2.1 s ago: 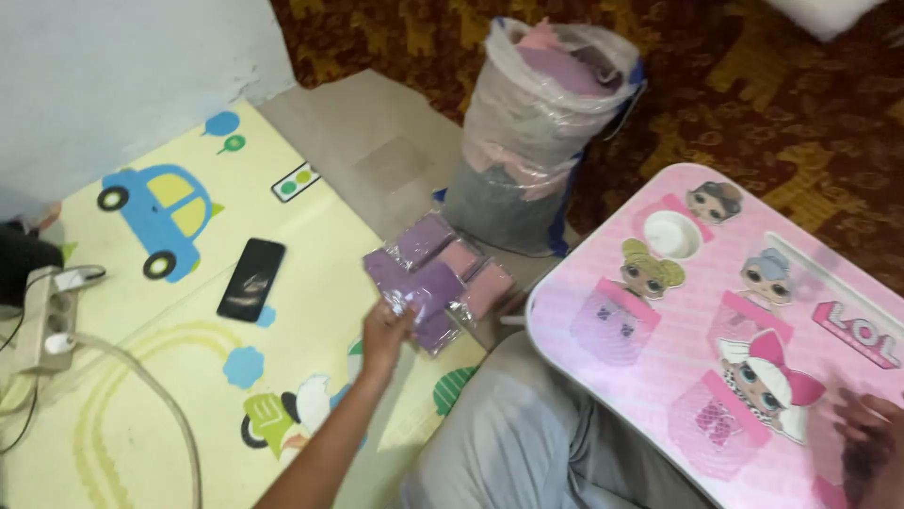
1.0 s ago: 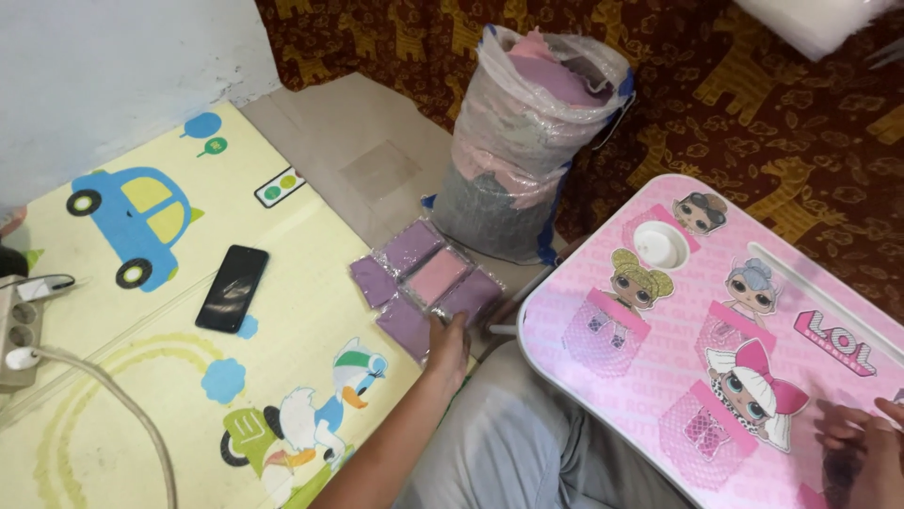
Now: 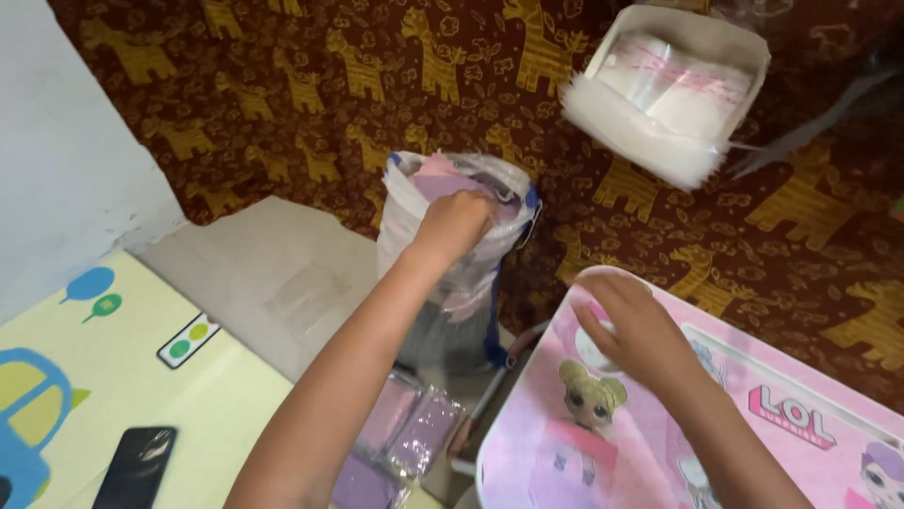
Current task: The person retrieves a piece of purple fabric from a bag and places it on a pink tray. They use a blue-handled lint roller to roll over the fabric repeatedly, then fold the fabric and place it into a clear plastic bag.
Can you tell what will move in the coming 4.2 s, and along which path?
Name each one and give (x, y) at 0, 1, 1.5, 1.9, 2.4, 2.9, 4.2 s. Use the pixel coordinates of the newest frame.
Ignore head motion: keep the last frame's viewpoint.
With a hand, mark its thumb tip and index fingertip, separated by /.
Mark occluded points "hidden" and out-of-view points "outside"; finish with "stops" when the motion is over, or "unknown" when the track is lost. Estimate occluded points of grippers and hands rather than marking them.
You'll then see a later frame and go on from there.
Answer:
purple and gray zigzag-edged cloth: (459, 189) (479, 162) (493, 184) (510, 162) (492, 168) (533, 221) outside
left hand: (485, 222)/(487, 222) (451, 136)/(450, 134) (468, 189)/(464, 191) (473, 214)/(473, 208) (485, 172)/(482, 130) (516, 197)/(518, 186) (723, 478)/(744, 453)
right hand: (576, 307)/(574, 283) (508, 165)/(512, 155) (514, 176)/(516, 166) (559, 145)/(558, 139) (502, 160)/(502, 141) (542, 252)/(571, 207) (891, 459)/(894, 451)

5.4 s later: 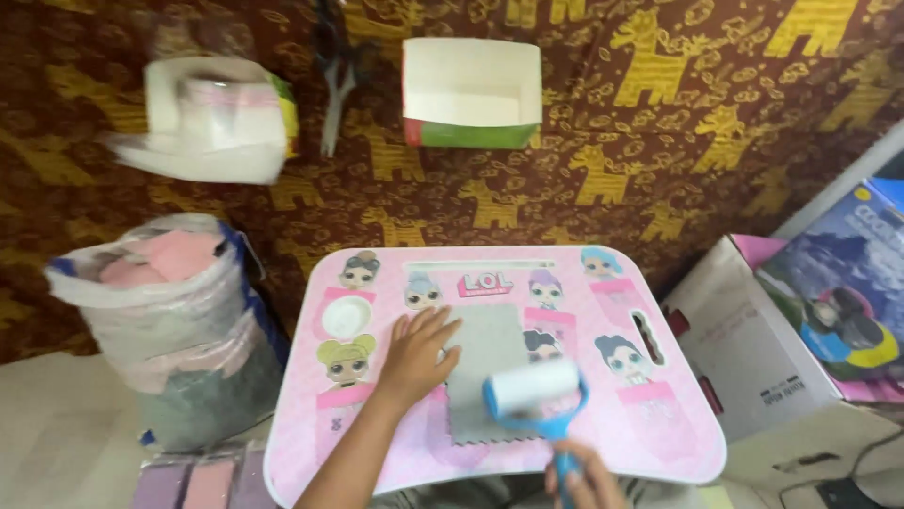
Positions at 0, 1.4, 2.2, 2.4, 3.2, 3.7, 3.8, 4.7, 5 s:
purple and gray zigzag-edged cloth: (489, 365) (486, 373) (485, 372) (486, 368) (483, 356) (484, 370) (482, 385) (486, 376) (482, 354)
blue-handled lint roller: (544, 410) (543, 449) (524, 454) (513, 431) (502, 393) (524, 420) (515, 377) (551, 456) (492, 403)
left hand: (458, 348)/(460, 322) (454, 348)/(454, 320) (447, 342)/(451, 319) (448, 341)/(451, 319) (443, 342)/(447, 322) (442, 344)/(448, 325) stops
right hand: (569, 472)/(555, 444) (600, 489)/(580, 486) outside/(549, 495) (543, 481)/(527, 466) (531, 427)/(514, 419) (541, 470)/(529, 446) (527, 415)/(518, 397) (601, 507)/(584, 501) (528, 420)/(519, 433)

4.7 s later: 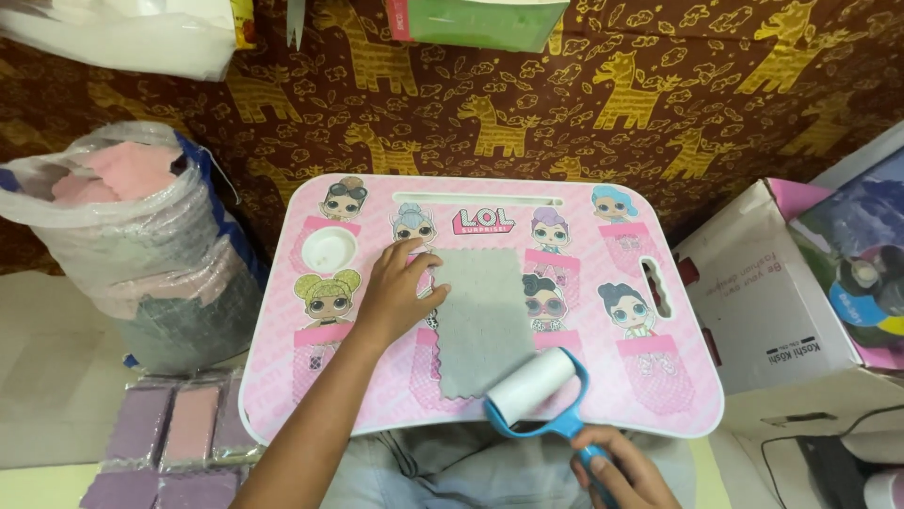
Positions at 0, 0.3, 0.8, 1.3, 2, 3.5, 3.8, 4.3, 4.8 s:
purple and gray zigzag-edged cloth: (482, 320) (478, 296) (479, 319) (471, 332) (480, 313) (480, 322) (484, 311) (480, 321) (469, 329)
blue-handled lint roller: (545, 404) (486, 348) (508, 388) (479, 310) (510, 368) (541, 404) (470, 340) (519, 405) (473, 288)
left hand: (445, 288)/(438, 268) (438, 277)/(439, 267) (442, 283)/(437, 268) (416, 258)/(429, 247) (442, 286)/(443, 269) (443, 286)/(441, 270) (438, 283)/(439, 270) (442, 286)/(440, 270) (413, 260)/(428, 245)
right hand: (592, 457)/(575, 449) (524, 368)/(513, 380) (542, 432)/(527, 431) (497, 343)/(484, 339) (536, 409)/(519, 412) (594, 442)/(579, 449) (510, 360)/(496, 371) (558, 468)/(543, 448) (493, 314)/(476, 308)

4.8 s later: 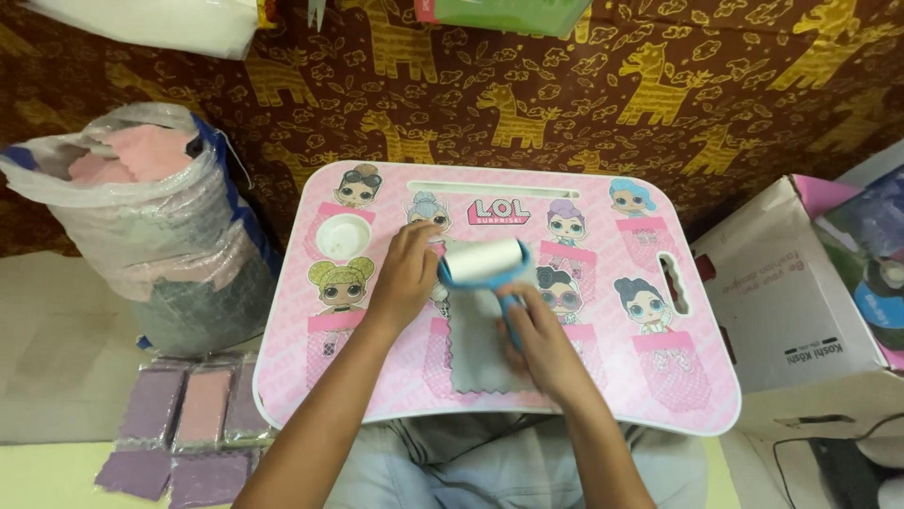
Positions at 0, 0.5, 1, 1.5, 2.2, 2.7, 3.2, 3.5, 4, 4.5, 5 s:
purple and gray zigzag-edged cloth: (483, 320) (490, 325) (495, 312) (488, 319) (498, 314) (500, 316) (497, 300) (497, 300) (499, 320) (497, 319) (499, 300)
blue-handled lint roller: (490, 277) (510, 321) (533, 366) (509, 256) (550, 392) (550, 17) outside outside (516, 10) stops
left hand: (428, 248)/(443, 233) (452, 275)/(459, 268) (461, 282)/(458, 268) (445, 269)/(450, 260) (462, 277)/(459, 262) (462, 276)/(459, 259) (460, 274)/(457, 259) (461, 273)/(458, 260) (445, 262)/(450, 244) (451, 248)/(453, 248) (454, 236)/(460, 231)
right hand: (510, 304)/(492, 298) (534, 366)/(517, 353) (554, 417)/(532, 400) (526, 283)/(509, 274) (582, 462)/(570, 437) (558, 122)/(554, 63) outside outside (554, 238)/(542, 213) (525, 254)/(524, 244) (543, 235)/(535, 225)

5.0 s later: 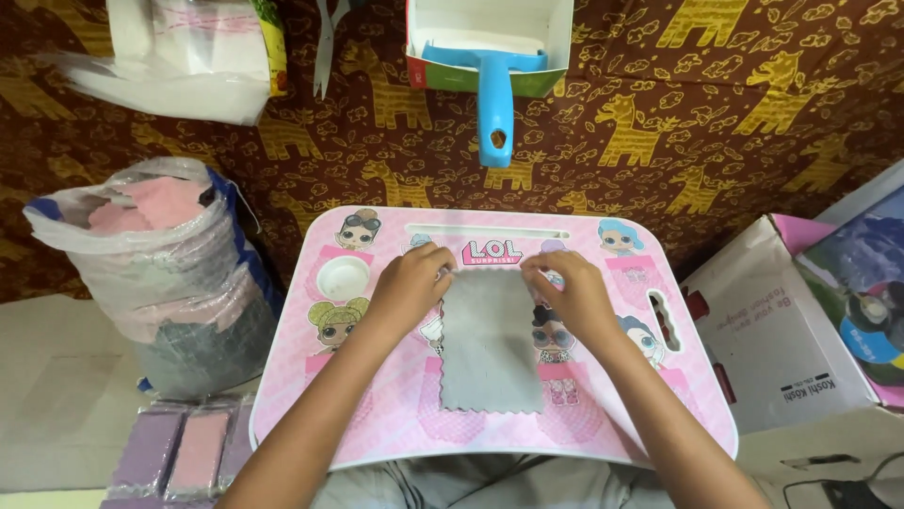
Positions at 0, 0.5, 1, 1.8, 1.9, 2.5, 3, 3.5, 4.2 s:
purple and gray zigzag-edged cloth: (489, 339) (492, 364) (491, 373) (489, 376) (490, 377) (494, 362) stops
blue-handled lint roller: (492, 71) (492, 71) (492, 71) (492, 71) (492, 71) (492, 71) (492, 71) (492, 71) (523, 34)
left hand: (445, 278)/(451, 272) (428, 388)/(444, 386) (425, 390)/(441, 401) (422, 398)/(439, 410) (422, 400)/(438, 411) (414, 362)/(431, 364) (429, 332)/(450, 315) (470, 377)/(458, 316) (469, 386)/(458, 317)
right hand: (530, 275)/(523, 266) (540, 402)/(538, 395) (537, 413)/(541, 411) (540, 417)/(539, 416) (541, 418)/(536, 415) (511, 436)/(505, 421) (460, 450)/(462, 410) (547, 190)/(542, 143) (533, 90)/(521, 46)

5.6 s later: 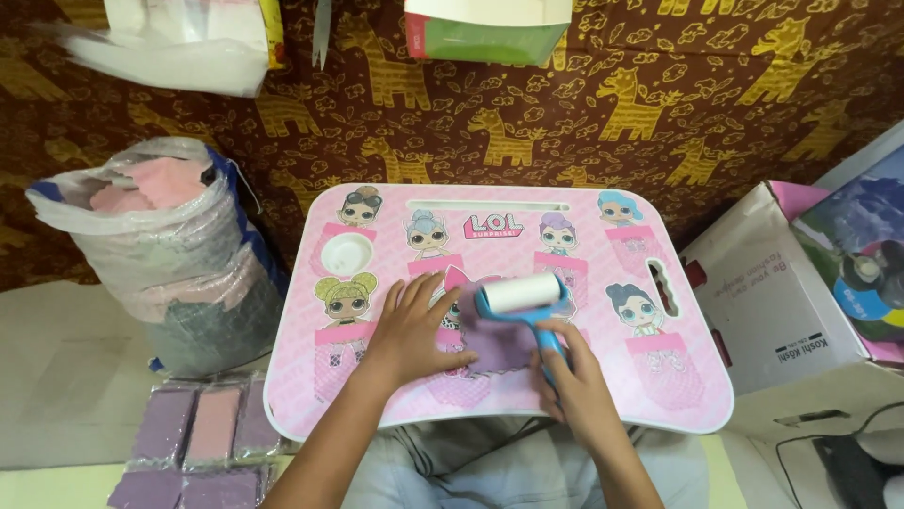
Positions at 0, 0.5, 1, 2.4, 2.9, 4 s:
blue-handled lint roller: (527, 310) (546, 354) (509, 312) (550, 371) (488, 298) (521, 306)
left hand: (473, 359)/(460, 289) (475, 359)/(461, 286) (473, 363)/(446, 272) (471, 363)/(465, 290) (426, 309)/(440, 270) (469, 363)/(460, 291)
right hand: (544, 348)/(534, 329) (585, 395)/(566, 380) (539, 340)/(524, 333) (589, 423)/(572, 405) (519, 328)/(502, 310) (530, 347)/(522, 322)

